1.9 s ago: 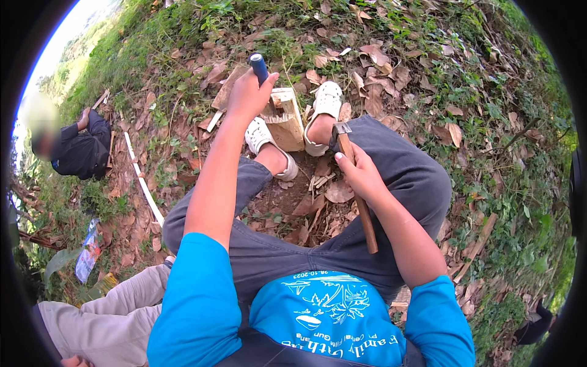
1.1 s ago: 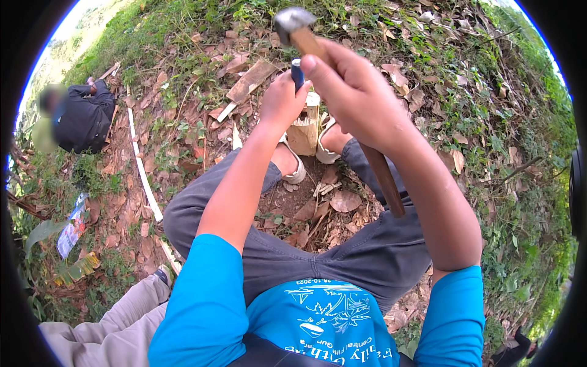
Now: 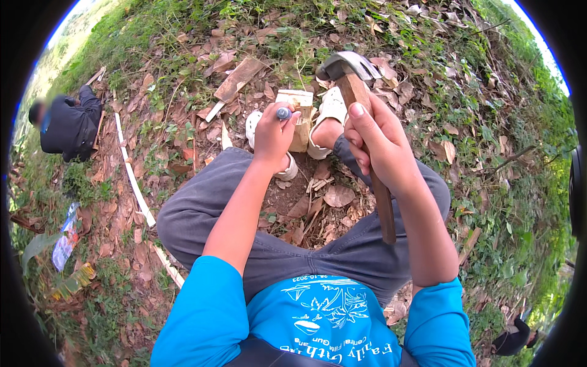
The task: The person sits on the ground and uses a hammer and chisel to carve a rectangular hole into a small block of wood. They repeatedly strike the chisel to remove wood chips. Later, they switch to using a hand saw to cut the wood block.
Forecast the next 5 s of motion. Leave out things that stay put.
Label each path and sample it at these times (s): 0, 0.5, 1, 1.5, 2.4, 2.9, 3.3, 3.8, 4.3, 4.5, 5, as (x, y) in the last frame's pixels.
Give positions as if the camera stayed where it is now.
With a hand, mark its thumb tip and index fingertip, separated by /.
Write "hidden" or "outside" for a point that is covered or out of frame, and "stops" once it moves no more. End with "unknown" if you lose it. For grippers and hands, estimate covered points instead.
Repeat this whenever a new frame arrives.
claw hammer with wooden handle: (367, 133) (369, 192) (364, 190) (376, 174) (358, 124) (354, 112) (380, 184) (374, 186) (370, 188) (368, 187) (353, 148)
blue-handled chisel: (284, 114) (281, 105) (277, 109) (286, 78) (294, 87) (296, 110) (266, 77) (276, 107) (277, 106) (281, 107) (303, 100)
left hand: (297, 115)/(290, 110) (290, 100)/(282, 101) (291, 108)/(281, 105) (299, 77)/(285, 75) (307, 87)/(294, 79) (306, 115)/(297, 103) (280, 68)/(269, 74) (288, 100)/(278, 100) (290, 102)/(280, 100) (295, 105)/(285, 102) (317, 104)/(304, 93)
right hand: (351, 105)/(338, 105) (361, 165)/(355, 157) (356, 165)/(349, 158) (366, 146)/(357, 142) (318, 90)/(324, 92) (332, 86)/(321, 77) (378, 153)/(368, 155) (368, 160)/(359, 160) (362, 162)/(353, 160) (359, 161)/(351, 159) (323, 116)/(318, 118)

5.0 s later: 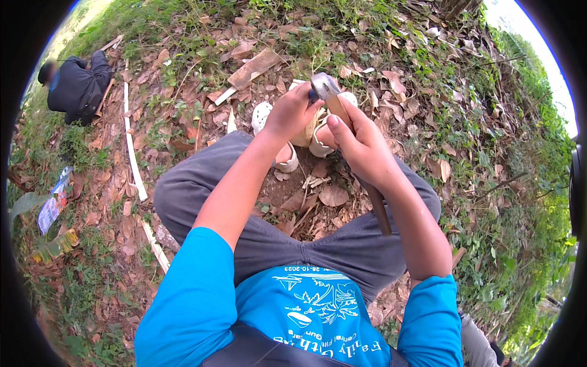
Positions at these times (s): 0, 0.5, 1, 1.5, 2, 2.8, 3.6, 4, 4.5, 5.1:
claw hammer with wooden handle: (356, 145) (386, 90) (349, 153) (369, 196) (370, 199) (376, 67) (347, 105) (331, 105) (382, 139) (385, 144)
blue-handled chisel: (312, 99) (295, 97) (302, 104) (285, 84) (290, 91) (294, 91) (294, 86) (290, 100) (282, 84) (293, 82)
left hand: (325, 104)/(314, 93) (307, 98)/(297, 92) (311, 107)/(306, 98) (299, 82)/(292, 80) (304, 90)/(296, 86) (307, 92)/(297, 85) (305, 87)/(300, 79) (300, 104)/(297, 100) (296, 80)/(286, 75) (308, 81)/(295, 76)
right hand: (333, 113)/(327, 115) (391, 86)/(354, 60) (322, 121)/(323, 111) (365, 171)/(354, 169) (366, 174)/(354, 164) (377, 35)/(350, 59) (310, 65)/(313, 64) (300, 83)/(300, 73) (381, 106)/(363, 96) (384, 113)/(367, 104)

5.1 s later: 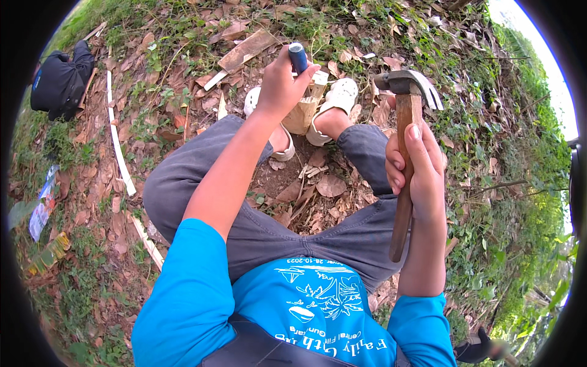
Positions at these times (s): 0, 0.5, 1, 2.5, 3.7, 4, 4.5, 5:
claw hammer with wooden handle: (407, 151) (401, 159) (403, 167) (384, 96) (402, 116) (388, 199) (391, 212) (382, 211)
blue-handled chisel: (302, 68) (302, 74) (299, 75) (320, 72) (330, 94) (315, 135) (286, 84) (292, 98)
left hand: (319, 68)/(305, 61) (312, 76)/(301, 64) (308, 79)/(299, 68) (331, 81)/(326, 65) (336, 101)/(338, 92) (314, 131)/(319, 128) (292, 90)/(289, 80) (300, 104)/(300, 100)
right hand: (413, 121)/(390, 103) (406, 128)/(384, 110) (409, 136)/(387, 118) (349, 54)/(350, 57) (397, 100)/(392, 104) (393, 179)/(384, 180) (396, 193)/(385, 181) (386, 192)/(376, 177)

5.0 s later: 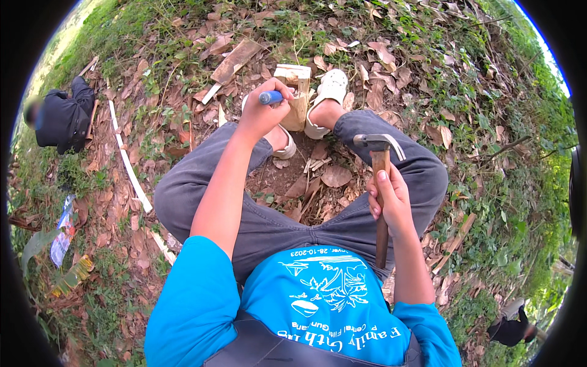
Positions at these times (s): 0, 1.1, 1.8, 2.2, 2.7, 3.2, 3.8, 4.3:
claw hammer with wooden handle: (382, 190) (376, 193) (390, 152) (341, 140) (372, 132) (384, 117) (389, 137) (389, 143)
blue-handled chisel: (278, 96) (280, 96) (303, 98) (303, 96) (307, 84) (259, 53) (371, 114) (369, 113)
wood block with carved hole: (293, 97) (293, 97) (293, 97) (293, 97) (293, 97) (293, 97) (293, 97) (292, 83)
left hand: (287, 101)/(285, 97) (286, 101)/(286, 97) (304, 103)/(307, 98) (308, 105)/(310, 97) (307, 90)/(311, 85) (269, 47)/(263, 45) (368, 128)/(390, 97) (309, 97)/(261, 81)
right hand: (381, 169)/(370, 157) (374, 172)/(364, 166) (372, 164)/(364, 124) (328, 146)/(331, 118) (342, 135)/(337, 112) (377, 107)/(368, 99) (376, 108)/(386, 103) (384, 111)/(395, 109)

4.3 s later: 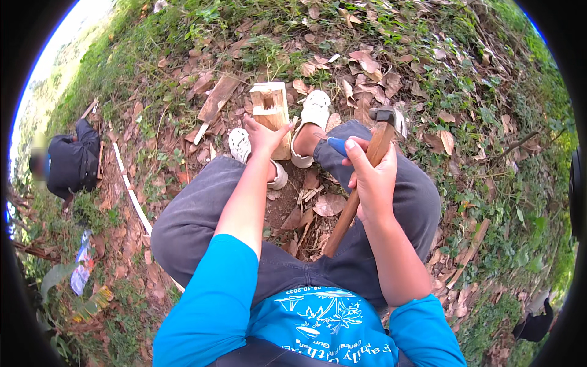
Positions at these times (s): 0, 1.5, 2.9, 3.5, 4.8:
claw hammer with wooden handle: (364, 174) (437, 139) (370, 138) (339, 165) (378, 178)
blue-handled chisel: (338, 145) (379, 78) (314, 128) (237, 144) (242, 168)
wood block with carved hole: (271, 116) (311, 202) (245, 206) stops
left hand: (292, 126)/(243, 117) (286, 189)/(319, 171) (280, 152)/(287, 109) (255, 141)/(252, 141) (257, 175)/(255, 167)
right hand: (351, 141)/(370, 132) (434, 77)/(436, 72) (332, 125)/(339, 111) (302, 158)/(307, 142) (350, 161)/(353, 147)

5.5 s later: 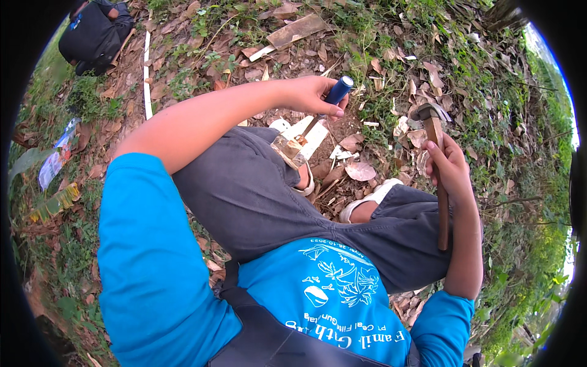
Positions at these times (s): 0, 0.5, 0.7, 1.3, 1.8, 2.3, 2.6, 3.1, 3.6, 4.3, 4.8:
claw hammer with wooden handle: (439, 165) (426, 176) (423, 173) (393, 157) (392, 158) (392, 159) (391, 160) (390, 161) (389, 162) (443, 96) (390, 131)
blue-handled chisel: (328, 104) (330, 89) (328, 92) (317, 88) (316, 92) (316, 94) (318, 98) (319, 97) (316, 98) (319, 103) (319, 112)
left hand: (343, 117)/(339, 110) (344, 100)/(339, 89) (343, 102)/(335, 94) (330, 96)/(323, 89) (329, 100)/(323, 95) (330, 102)/(323, 95) (332, 106)/(325, 96) (334, 106)/(326, 97) (330, 107)/(325, 97) (329, 114)/(327, 106) (328, 118)/(326, 110)
right hand: (429, 141)/(425, 139) (421, 145)/(414, 141) (419, 139)/(412, 129) (382, 127)/(379, 115) (381, 129)/(378, 116) (381, 131)/(380, 116) (380, 133)/(377, 118) (379, 134)/(375, 120) (377, 135)/(374, 120) (420, 101)/(417, 70) (373, 110)/(376, 98)

